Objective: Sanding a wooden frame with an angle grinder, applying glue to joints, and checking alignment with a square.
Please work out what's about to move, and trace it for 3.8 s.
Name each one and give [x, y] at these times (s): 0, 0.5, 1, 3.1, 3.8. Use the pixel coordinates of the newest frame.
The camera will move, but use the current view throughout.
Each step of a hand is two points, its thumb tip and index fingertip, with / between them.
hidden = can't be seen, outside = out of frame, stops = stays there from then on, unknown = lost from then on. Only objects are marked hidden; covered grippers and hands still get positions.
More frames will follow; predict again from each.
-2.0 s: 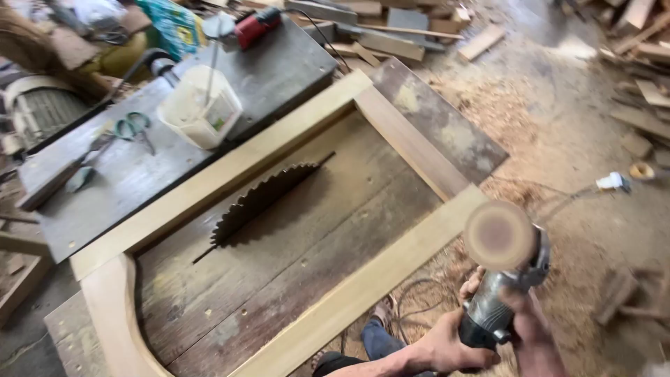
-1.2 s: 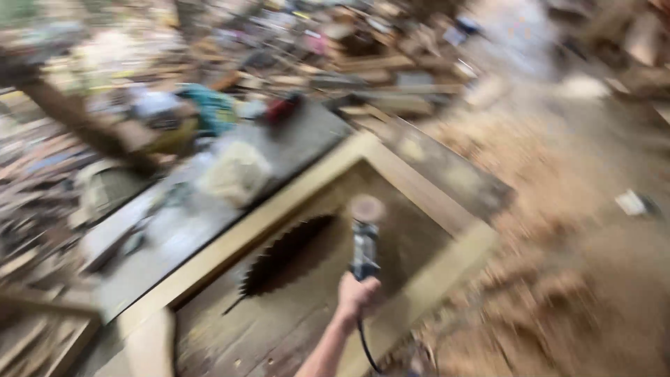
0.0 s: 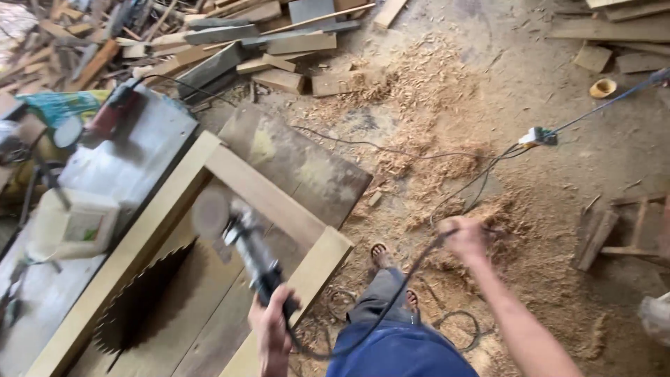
silver and black angle grinder with sanding disc: [248, 249] [246, 305] [238, 289] [256, 288] [256, 288]
red angle grinder: [111, 113] [111, 113] [111, 113] [93, 85] [285, 81]
left hand: [288, 286]/[281, 285] [279, 310]/[284, 315] [272, 284]/[275, 289] [127, 83]/[130, 93] [292, 19]/[303, 14]
right hand: [449, 229]/[448, 238] [461, 158]/[460, 149] [411, 103]/[409, 101] [229, 40]/[231, 44] [277, 84]/[291, 83]

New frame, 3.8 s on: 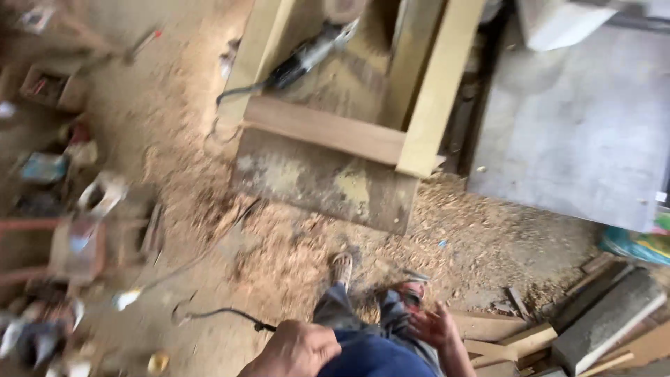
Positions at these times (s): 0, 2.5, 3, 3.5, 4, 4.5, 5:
red angle grinder: [412, 297] hidden hidden hidden hidden [294, 236] [294, 236]
smartphone: hidden hidden outside hidden outside outside [600, 293]
left hand: [335, 341]/[319, 347] outside outside unknown

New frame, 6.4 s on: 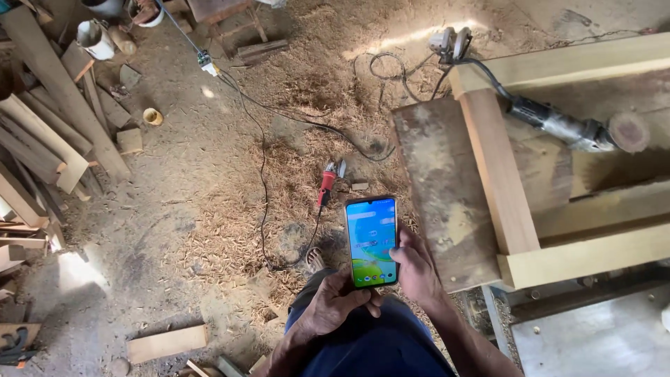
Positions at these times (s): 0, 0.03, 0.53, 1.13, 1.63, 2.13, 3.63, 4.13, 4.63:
smartphone: [372, 242] [368, 238] [347, 195] [392, 143] [408, 91] outside [579, 99] [577, 76] [575, 58]
white plastic tub of tools: [666, 317] [666, 317] [666, 317] [666, 317] [666, 317] [666, 317] [666, 317] outside outside
left hand: [371, 291]/[379, 283] [366, 287]/[375, 280] [344, 241]/[353, 235] [373, 185]/[378, 185] [373, 120]/[382, 124] [312, 22]/[307, 35] outside outside outside
right hand: [392, 253]/[375, 236] [387, 249]/[370, 231] [352, 190]/[345, 186] [406, 145]/[393, 129] [420, 86]/[405, 81] outside [562, 106]/[570, 123] unknown

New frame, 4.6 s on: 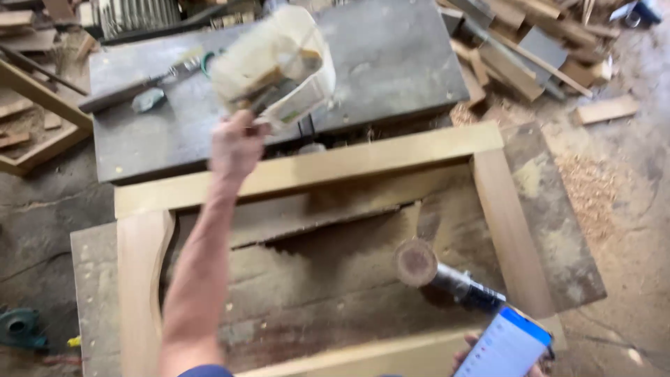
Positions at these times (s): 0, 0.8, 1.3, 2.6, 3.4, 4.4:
smartphone: [505, 347] [413, 358] outside outside outside outside
white plastic tub of tools: [273, 69] [264, 310] stops
left hand: [266, 124]/[258, 126] [261, 371]/[235, 341] outside outside outside outside
right hand: [534, 351]/[470, 336] [455, 370]/[404, 355] outside outside outside outside

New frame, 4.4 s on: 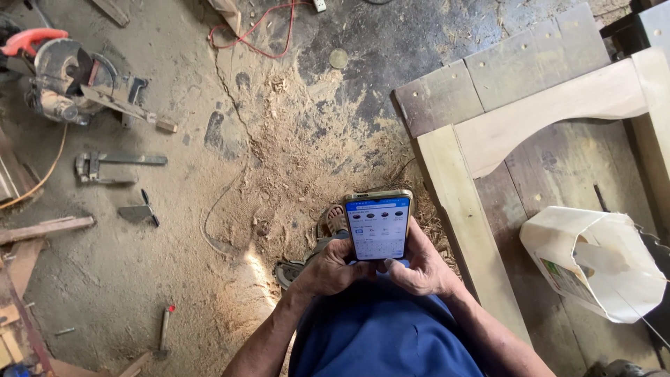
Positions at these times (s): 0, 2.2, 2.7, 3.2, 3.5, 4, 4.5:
smartphone: [378, 227] outside outside outside outside hidden hidden
white plastic tub of tools: [593, 262] [593, 262] [593, 262] [593, 262] [593, 262] [566, 247] [526, 238]
left hand: [374, 266]/[381, 254] [569, 248]/[575, 245] [564, 234]/[545, 242] [506, 212]/[496, 215] [524, 215]/[517, 217] [515, 229]/[499, 225] [480, 212]/[473, 207]

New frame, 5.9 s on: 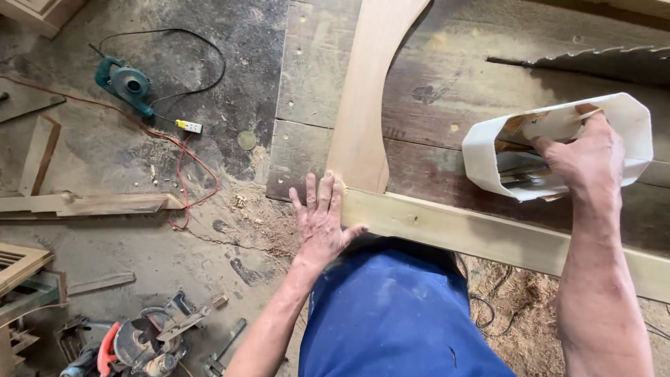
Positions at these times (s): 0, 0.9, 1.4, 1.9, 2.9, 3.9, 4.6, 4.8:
small white glue bottle: hidden [570, 200] [468, 256] [468, 246] [467, 248] [468, 247] [468, 250] [481, 260]
left hand: [368, 231]/[338, 180] [379, 243]/[349, 178] [390, 253]/[376, 188] [383, 257]/[371, 199] [382, 255]/[367, 198] [382, 241]/[358, 183] [407, 268]/[408, 206] [394, 283]/[401, 227]
right hand: [538, 139]/[571, 120] [559, 216]/[590, 184] [464, 270]/[481, 241] [455, 255]/[480, 233] [447, 249]/[479, 228] [449, 252]/[478, 231] [451, 252]/[478, 232] [460, 258]/[491, 240]

